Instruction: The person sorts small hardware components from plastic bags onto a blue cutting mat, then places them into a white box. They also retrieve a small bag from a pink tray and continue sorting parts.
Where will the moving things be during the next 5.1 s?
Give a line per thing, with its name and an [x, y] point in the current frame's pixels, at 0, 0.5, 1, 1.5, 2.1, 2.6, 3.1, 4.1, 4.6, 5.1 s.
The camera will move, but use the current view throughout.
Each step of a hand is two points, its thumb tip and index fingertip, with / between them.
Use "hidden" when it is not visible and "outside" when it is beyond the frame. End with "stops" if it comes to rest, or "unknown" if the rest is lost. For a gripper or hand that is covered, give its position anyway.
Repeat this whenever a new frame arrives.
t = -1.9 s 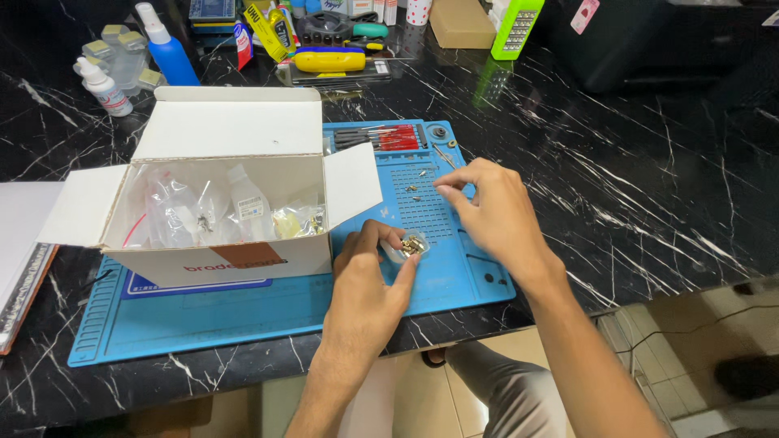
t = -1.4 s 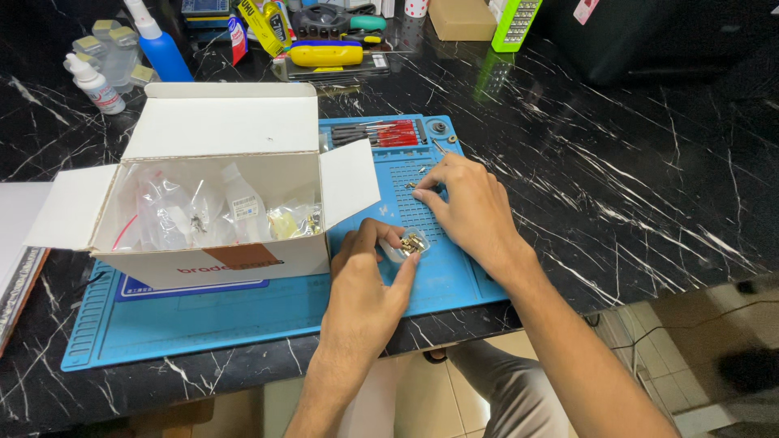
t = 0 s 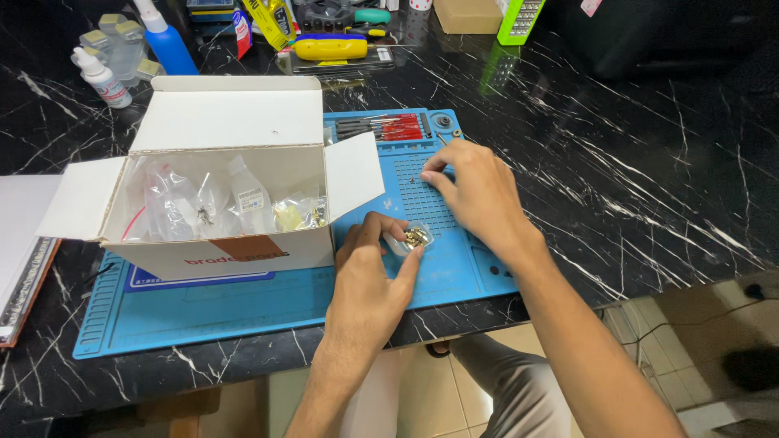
small clear plastic parts container: [414, 237] [416, 237] [414, 236] [411, 238] [414, 237] [414, 239] [414, 238] [414, 233] [424, 232] [427, 228]
tiny dark metal component: [411, 180] [411, 180] [411, 180] [411, 180] [412, 178] [468, 196] [436, 224] hidden hidden hidden
tiny silver metal component: [428, 163] [428, 163] [428, 164] [420, 232] hidden hidden hidden hidden hidden hidden
left hand: [415, 249]/[401, 233] [416, 249]/[402, 234] [415, 249]/[402, 233] [416, 250]/[402, 234] [416, 249]/[403, 232] [414, 249]/[401, 233] [417, 250]/[401, 220] [413, 241]/[404, 203] [425, 245]/[420, 215] [424, 239]/[420, 227]
right hand: [428, 177]/[425, 174] [440, 185]/[432, 176] [435, 163]/[429, 155] [432, 229]/[426, 224] [419, 176]/[413, 168] [462, 187]/[453, 201] [444, 226]/[442, 222] [465, 210]/[463, 208] [441, 226]/[437, 228] [436, 228]/[434, 228]

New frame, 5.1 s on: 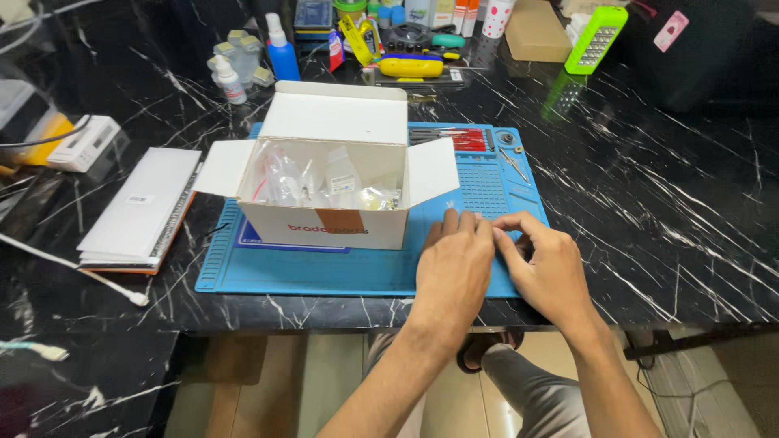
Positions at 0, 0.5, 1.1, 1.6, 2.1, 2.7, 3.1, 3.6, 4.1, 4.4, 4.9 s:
small clear plastic parts container: [485, 230] [488, 227] [479, 233] [484, 235] [469, 232] stops
small plastic bag with white label: [342, 183] [342, 183] [342, 183] [342, 183] [342, 183] [340, 178] [355, 181] [356, 146] [362, 150] [353, 152] [360, 195]
clear zip bag with red stripe: [281, 179] [281, 179] [281, 179] [281, 179] [281, 179] hidden hidden hidden hidden hidden [313, 173]
tiny dark metal component: hidden hidden hidden [582, 254] [577, 275] hidden hidden hidden hidden hidden hidden
left hand: [482, 239]/[479, 228] [479, 233]/[473, 229] [480, 237]/[476, 225] [475, 248]/[489, 221] [481, 276]/[515, 242] [304, 164]/[348, 136] [326, 157]/[337, 162] [335, 126]/[333, 132] [340, 195]/[310, 193] [309, 202]/[305, 185] [297, 167]/[298, 168]
right hand: [495, 230]/[492, 230] [502, 224]/[498, 226] [563, 208]/[558, 207] [587, 246]/[571, 246] [579, 271]/[572, 282] [422, 140]/[434, 148] [371, 157]/[353, 157] [377, 138]/[361, 130] [387, 127]/[377, 129] [375, 137]/[370, 141] [384, 176]/[387, 187]

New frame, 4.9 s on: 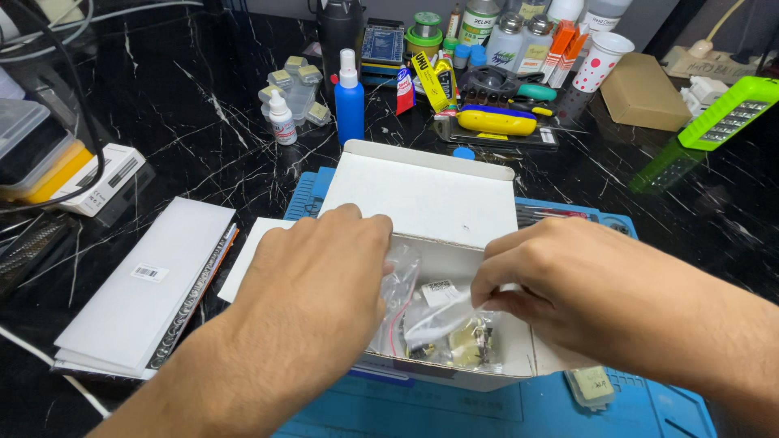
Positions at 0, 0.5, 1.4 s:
clear zip bag with red stripe: [394, 298] [409, 271] [419, 287]
left hand: [365, 275]/[366, 273] [378, 226]/[369, 261] [382, 232]/[351, 271]
right hand: [489, 303]/[489, 317] [482, 286]/[462, 261] [453, 252]/[433, 235]

